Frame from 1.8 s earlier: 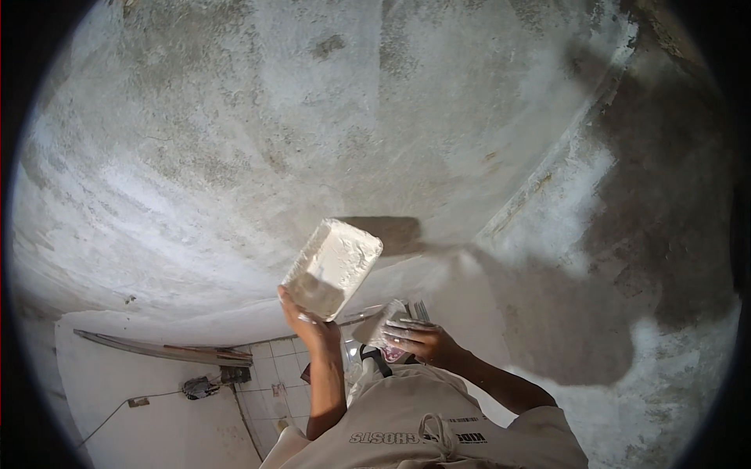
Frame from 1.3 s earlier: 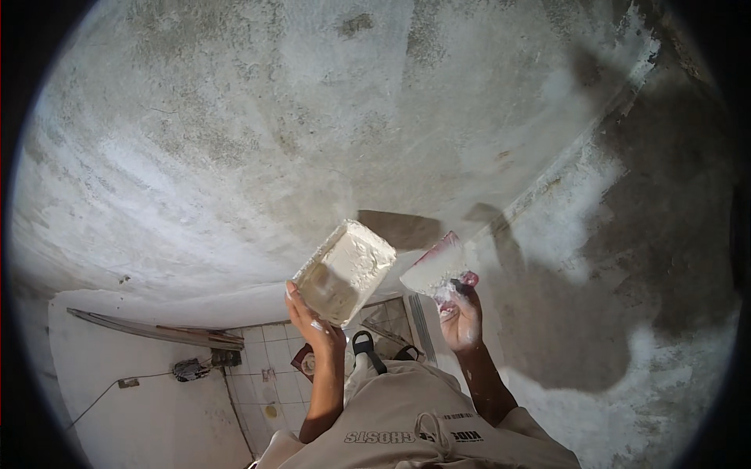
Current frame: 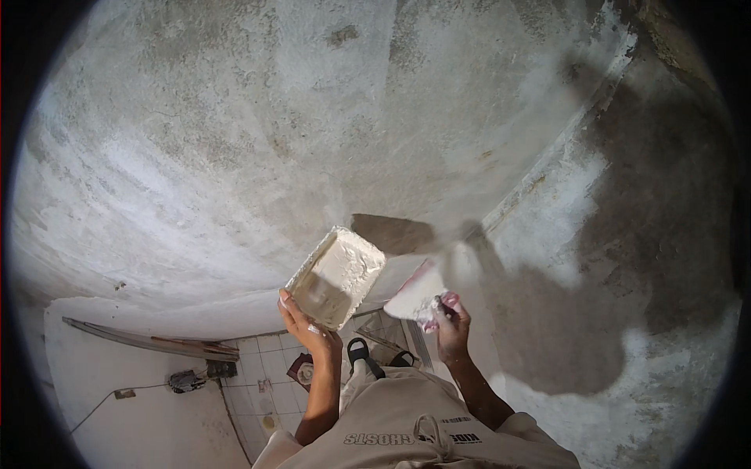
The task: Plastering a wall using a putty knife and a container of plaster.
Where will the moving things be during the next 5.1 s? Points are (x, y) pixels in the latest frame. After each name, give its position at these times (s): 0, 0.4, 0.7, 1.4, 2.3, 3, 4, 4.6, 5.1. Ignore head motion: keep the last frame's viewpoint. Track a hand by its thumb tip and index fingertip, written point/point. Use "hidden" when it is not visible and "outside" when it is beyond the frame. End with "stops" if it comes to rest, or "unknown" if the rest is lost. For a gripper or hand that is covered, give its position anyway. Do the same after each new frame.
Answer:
rectangular white plaster tray: (336, 278) (356, 284) (338, 285) (357, 284) (345, 274) (374, 278) (378, 279) (379, 286) (374, 281)
putty knife with red handle: (421, 300) (374, 307) (384, 319) (391, 298) (441, 297) (407, 269) (377, 288) (374, 298) (373, 302)
left hand: (285, 300)/(291, 290) (302, 299)/(313, 290) (286, 301)/(297, 293) (309, 304)/(318, 291) (293, 290)/(301, 278) (331, 276)/(339, 267) (327, 267)/(343, 268) (329, 271)/(346, 272) (322, 270)/(339, 269)
right hand: (431, 306)/(432, 300) (394, 332)/(382, 327) (405, 342)/(391, 333) (405, 308)/(407, 298) (454, 302)/(454, 296) (432, 287)/(418, 276) (389, 297)/(374, 291) (393, 304)/(377, 300) (395, 305)/(377, 302)

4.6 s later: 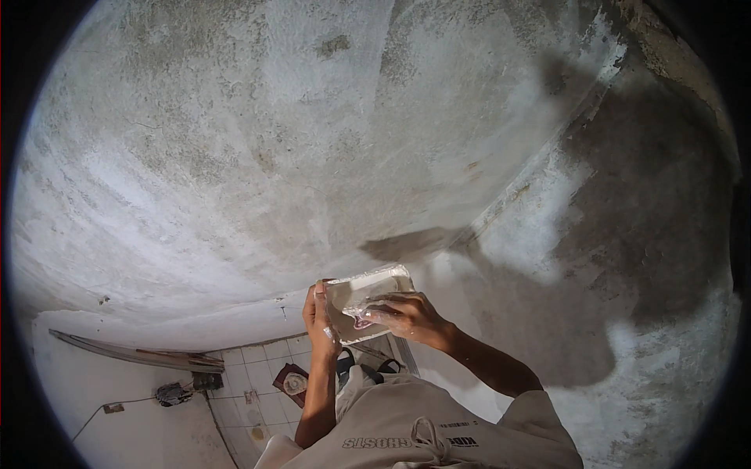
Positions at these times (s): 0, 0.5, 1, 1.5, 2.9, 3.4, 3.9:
rectangular white plaster tray: (367, 301) (362, 297) (363, 303) (363, 311) (349, 306) stops
putty knife with red handle: (363, 313) (362, 318) (362, 319) (364, 319) (344, 336) (353, 329) (357, 328)
left hand: (317, 287)/(333, 288) (309, 286)/(326, 285) (311, 288)/(328, 288) (314, 292)/(331, 291) (299, 291)/(316, 290) stops
right hand: (381, 319)/(366, 316) (383, 320)/(366, 318) (387, 319)/(370, 315) (381, 321)/(365, 316) (370, 332)/(353, 330) (375, 328)/(356, 324) (379, 322)/(361, 313)

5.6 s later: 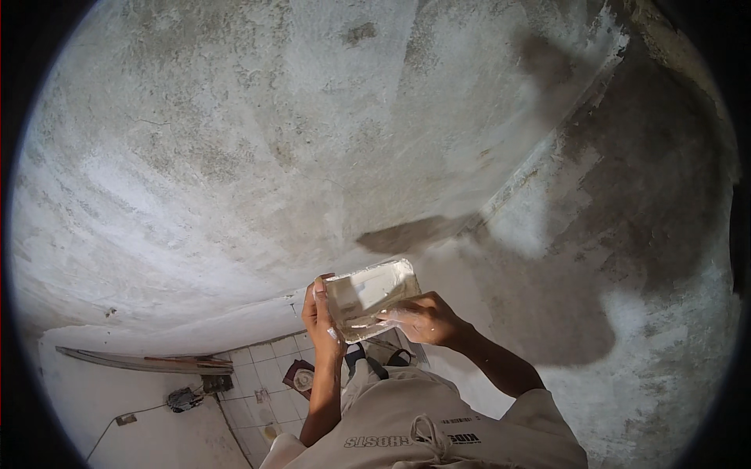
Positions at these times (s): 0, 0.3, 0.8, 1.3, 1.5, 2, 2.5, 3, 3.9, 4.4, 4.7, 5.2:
rectangular white plaster tray: (372, 299) (371, 306) (365, 304) (361, 302) (355, 299) (337, 303) (336, 308) (339, 304) (337, 301) (342, 298) (341, 304) (349, 301)
putty knife with red handle: (378, 324) (376, 332) (385, 319) (411, 237) (506, 141) (426, 105) (420, 76) (434, 101) (488, 141) (465, 163) (483, 151) (504, 166)
left hand: (316, 286)/(335, 282) (318, 286)/(334, 285) (319, 286)/(333, 291) (306, 286)/(318, 283) (301, 291)/(310, 282) (281, 295)/(293, 289) (281, 305)/(291, 297) (285, 304)/(293, 296) (285, 300)/(289, 288) (290, 297)/(295, 286) (290, 303)/(296, 293) (295, 299)/(302, 290)
right hand: (399, 321)/(380, 314) (397, 329)/(381, 323) (388, 317)/(381, 307) (433, 235)/(435, 217) (517, 166)/(530, 155) (442, 142)/(447, 121) (435, 122)/(440, 101) (425, 153)/(433, 113) (472, 176)/(483, 157) (458, 193)/(468, 175) (471, 175)/(478, 160) (476, 192)/(487, 174)

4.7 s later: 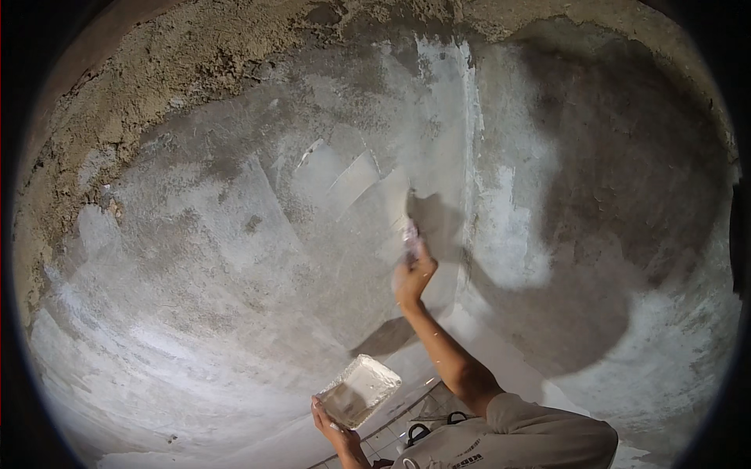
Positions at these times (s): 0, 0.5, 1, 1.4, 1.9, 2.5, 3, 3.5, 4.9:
rectangular white plaster tray: (358, 392) (363, 388) (353, 391) (350, 394) (355, 399) (359, 402) (362, 410) (366, 420) (352, 409)
putty knife with red handle: (410, 226) (438, 225) (440, 251) (397, 267) (442, 204) (457, 230) (376, 289) (430, 255) (418, 205)
left hand: (313, 401)/(319, 394) (316, 398)/(323, 390) (309, 401)/(315, 393) (305, 406)/(311, 396) (310, 412)/(313, 400) (322, 420)/(321, 406) (338, 439)/(317, 417) (335, 441)/(325, 423) (313, 427)/(320, 411)
right hand: (409, 251)/(409, 236) (427, 260)/(427, 241) (439, 275)/(440, 260) (401, 285)/(400, 275) (442, 226)/(442, 215) (453, 256)/(455, 241) (396, 306)/(391, 299) (432, 277)/(432, 263) (424, 233)/(425, 213)

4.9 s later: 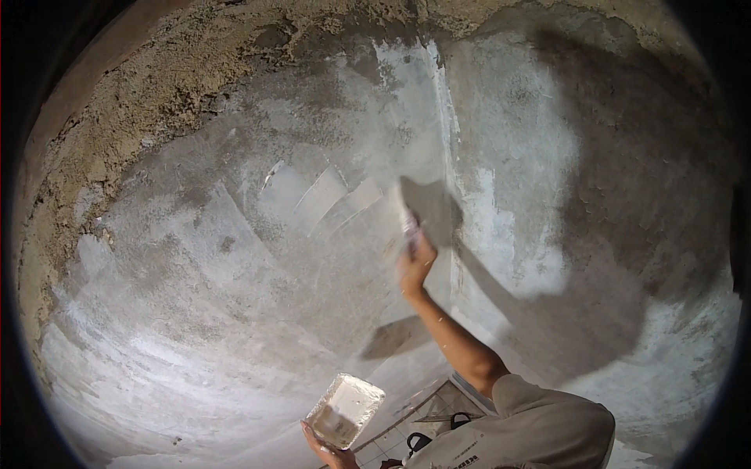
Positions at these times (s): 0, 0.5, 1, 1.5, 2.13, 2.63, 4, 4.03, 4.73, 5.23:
rectangular white plaster tray: (344, 412) (345, 407) (343, 400) (336, 400) (331, 405) (317, 419) (287, 427) (285, 427) (277, 422) (290, 411)
putty knife with red handle: (404, 211) (379, 175) (376, 208) (333, 236) (332, 228) (301, 340) (201, 338) (202, 347) (218, 328) (303, 167)
left hand: (305, 429)/(314, 413) (303, 422)/(312, 407) (297, 414)/(310, 401) (291, 413)/(304, 400) (288, 421)/(298, 409) (276, 438)/(288, 425) (254, 447)/(265, 431) (252, 447)/(263, 431) (251, 450)/(257, 434) (255, 439)/(264, 420)
right hand: (410, 240)/(410, 219) (383, 204)/(384, 175) (390, 237)/(389, 219) (341, 275)/(336, 255) (332, 267)/(325, 243) (314, 356)/(313, 360) (223, 354)/(195, 343) (224, 363)/(198, 353) (246, 344)/(218, 330) (312, 209)/(310, 178)

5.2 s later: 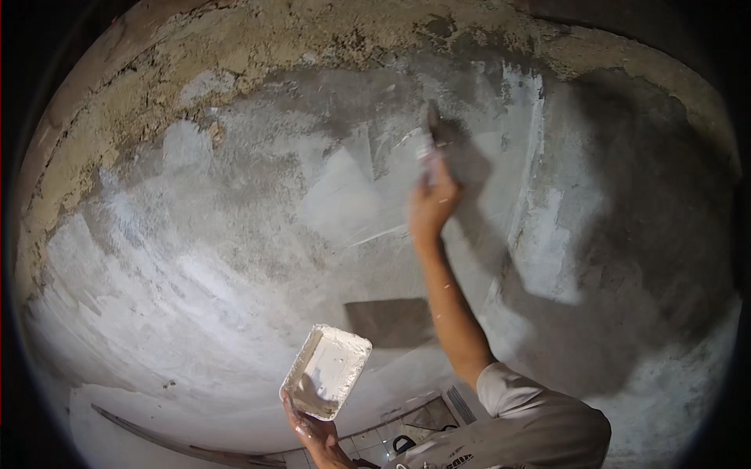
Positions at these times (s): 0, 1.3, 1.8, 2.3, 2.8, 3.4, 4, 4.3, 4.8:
rectangular white plaster tray: (326, 372) (356, 363) (360, 361) (349, 363) (346, 362) (359, 359) (355, 360) (360, 352) (366, 358)
putty knife with red handle: (428, 141) (304, 220) (479, 157) (438, 188) (419, 123) (466, 115) (476, 109) (383, 158) (465, 150)
left hand: (282, 395)/(292, 377) (312, 379)/(326, 361) (316, 380)/(329, 362) (303, 379)/(318, 362) (303, 376)/(318, 360) (317, 373)/(331, 358) (311, 375)/(325, 361) (316, 365)/(330, 351) (325, 377)/(334, 359)
right hand: (425, 178)/(431, 151) (331, 253)/(323, 232) (465, 187)/(482, 153) (444, 220)/(441, 214) (404, 167)/(415, 123) (458, 154)/(464, 131) (463, 145)/(473, 110) (399, 202)/(392, 162) (453, 182)/(461, 145)

